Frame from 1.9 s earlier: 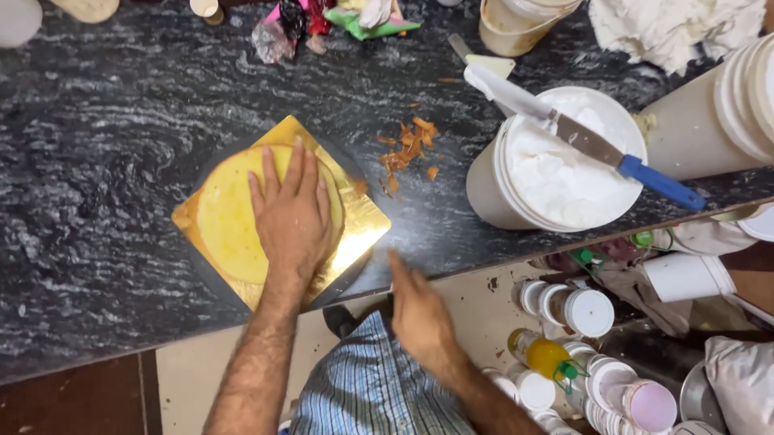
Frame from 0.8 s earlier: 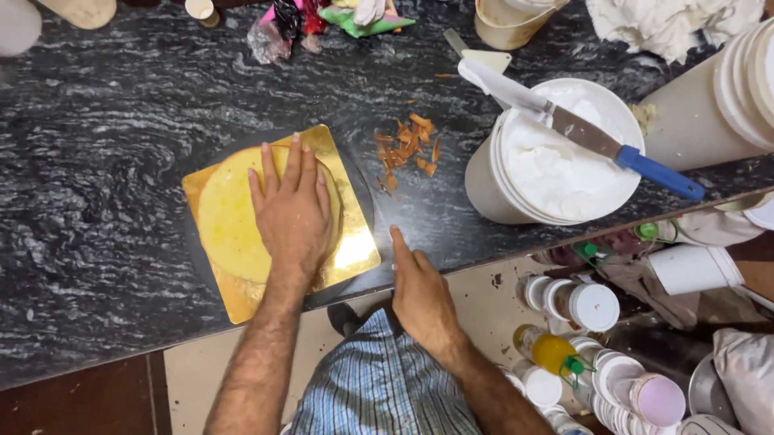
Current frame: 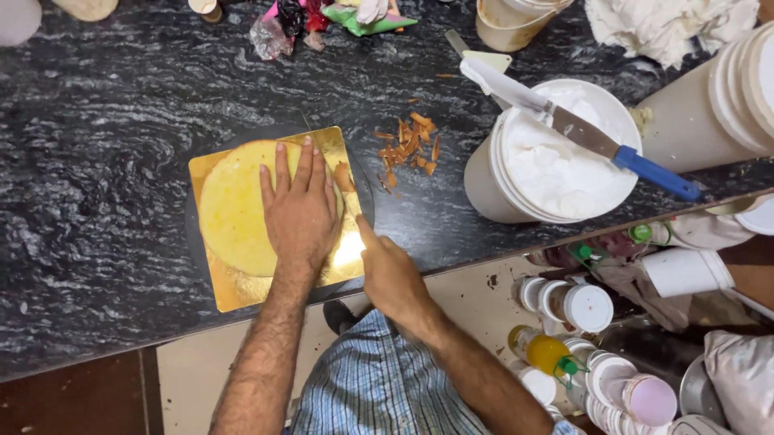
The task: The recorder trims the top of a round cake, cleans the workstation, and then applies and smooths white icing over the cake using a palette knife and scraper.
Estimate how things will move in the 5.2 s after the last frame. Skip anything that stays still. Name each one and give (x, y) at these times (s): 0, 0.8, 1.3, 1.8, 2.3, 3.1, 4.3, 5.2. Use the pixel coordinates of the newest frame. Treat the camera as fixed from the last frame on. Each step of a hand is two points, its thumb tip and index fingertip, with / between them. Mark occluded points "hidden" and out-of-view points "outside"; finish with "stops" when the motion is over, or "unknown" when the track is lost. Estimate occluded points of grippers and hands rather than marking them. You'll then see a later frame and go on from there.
long wooden-handled knife: (351, 199) (355, 230) (358, 226) (371, 220) (353, 225) (347, 213) (346, 204) (359, 233)
right hand: (366, 255)/(363, 217) (386, 294)/(380, 254) (378, 277)/(374, 239) (388, 272)/(383, 232) (375, 280)/(371, 241) (378, 277)/(373, 234) (364, 256)/(359, 216) (380, 296)/(376, 256)

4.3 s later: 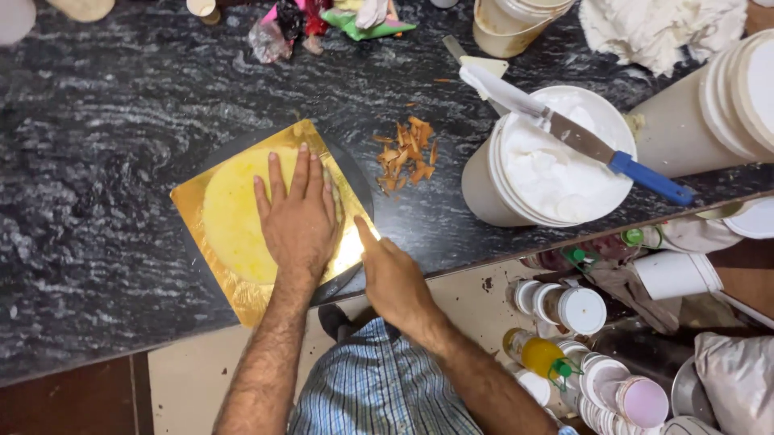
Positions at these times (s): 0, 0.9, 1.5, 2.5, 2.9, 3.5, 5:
long wooden-handled knife: (348, 205) (362, 235) (359, 218) (352, 208) (373, 214) (354, 227) (414, 203)
left hand: (329, 184)/(313, 154) (326, 186)/(311, 153) (331, 189)/(319, 159) (331, 186)/(319, 156) (324, 189)/(310, 158) (329, 191)/(315, 158) (333, 210)/(327, 178)
right hand: (366, 258)/(361, 218) (382, 298)/(378, 258) (377, 282)/(371, 240) (367, 259)/(364, 221) (388, 271)/(386, 233) (376, 281)/(373, 242) (417, 260)/(413, 219)

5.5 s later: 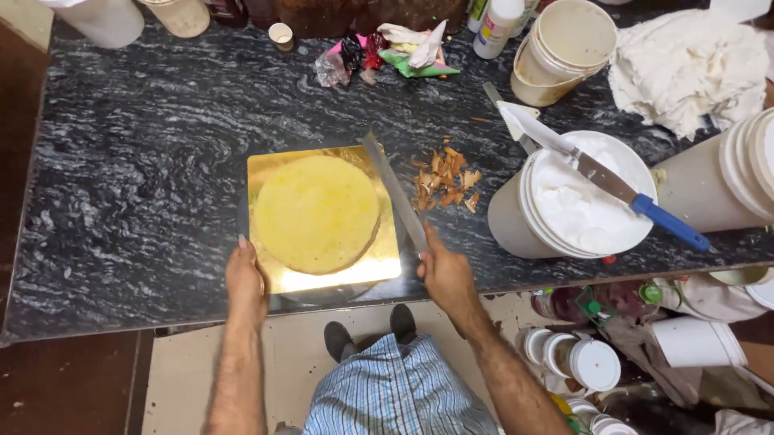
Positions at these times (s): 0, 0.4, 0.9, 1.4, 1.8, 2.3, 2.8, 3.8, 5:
long wooden-handled knife: (400, 203) (418, 250) (490, 229) (430, 258) (453, 260) (460, 219) stops
left hand: (248, 243)/(263, 243) (350, 331)/(341, 298) (282, 284)/(280, 266) (391, 343)/(383, 314) (311, 318)/(299, 289) (278, 240)/(229, 230) (288, 205)/(251, 194) (295, 211)/(257, 196) (279, 224)/(240, 215)
right hand: (425, 254)/(427, 223) (441, 305)/(443, 272) (491, 280)/(493, 250) (468, 317)/(458, 281) (483, 323)/(476, 291) (396, 188)/(409, 154) (364, 194)/(373, 157) (370, 172)/(382, 132) (383, 174)/(394, 140)

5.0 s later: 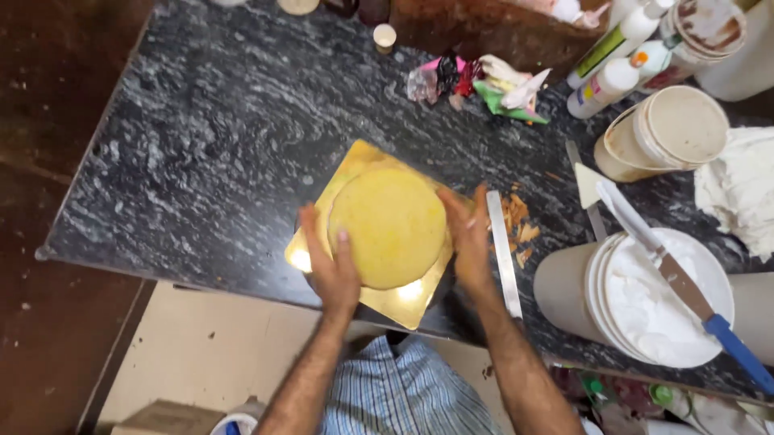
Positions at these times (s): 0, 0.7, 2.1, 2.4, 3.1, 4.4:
round yellow sponge cake: (387, 226) (392, 226) (200, 145) (213, 141) stops
square gold cake board: (379, 234) (379, 234) (211, 158) (221, 153) stops
dark round turntable: (380, 238) (380, 238) (222, 170) (233, 165) stops
long wooden-handled knife: (505, 268) (505, 268) (504, 288) (511, 268) (532, 289) hidden
pile of brown cake trimmings: (516, 225) (516, 225) (516, 225) (516, 225) (516, 225) (447, 245)
open white bucket of icing: (636, 296) (636, 296) (636, 296) (636, 296) (681, 297) (650, 283)
left hand: (342, 231)/(305, 209) (429, 229)/(400, 173) (145, 199)/(168, 193) unknown
right hand: (459, 211)/(475, 177) (495, 226)/(487, 191) (497, 338)/(517, 307) (500, 316)/(500, 327) (518, 317)/(526, 307) (481, 319)/(485, 312)

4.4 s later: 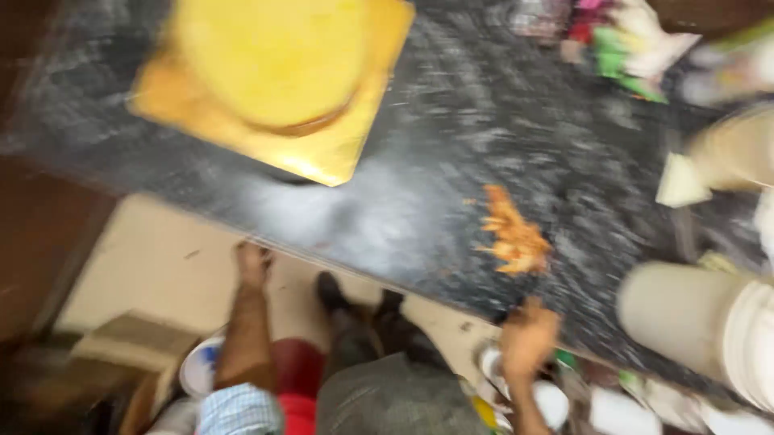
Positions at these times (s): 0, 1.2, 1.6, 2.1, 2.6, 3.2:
long wooden-handled knife: hidden (427, 336) hidden hidden hidden (377, 311)
pile of brown cake trimmings: (513, 234) (358, 336) (318, 328) (294, 327) (208, 333) (224, 272)
dark metal baking tray: hidden (366, 327) (307, 319) (287, 309) (210, 309) (228, 269)
left hand: (252, 234)/(258, 239) (327, 345)/(337, 351) (286, 352)/(291, 341) (251, 356)/(261, 346) (186, 366)/(189, 351) (200, 295)/(213, 293)
right hand: (522, 316)/(528, 309) (485, 391)/(467, 367) (601, 431)/(601, 406) (469, 348)/(464, 330) (387, 297)/(365, 278) (432, 354)/(405, 332)

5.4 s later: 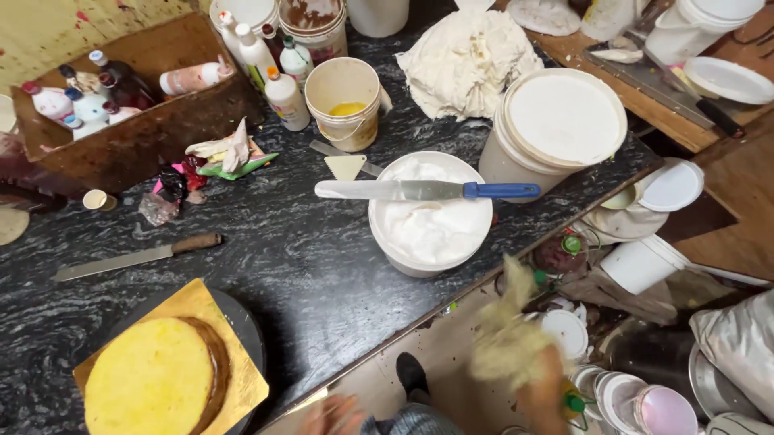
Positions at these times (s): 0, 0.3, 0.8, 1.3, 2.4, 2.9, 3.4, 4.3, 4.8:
pale yellow wiping cloth: (508, 332) (415, 401) outside (406, 420) hidden hidden (385, 319) (356, 352) (304, 348)
right hand: (554, 363)/(538, 343) (426, 411)/(413, 360) unknown

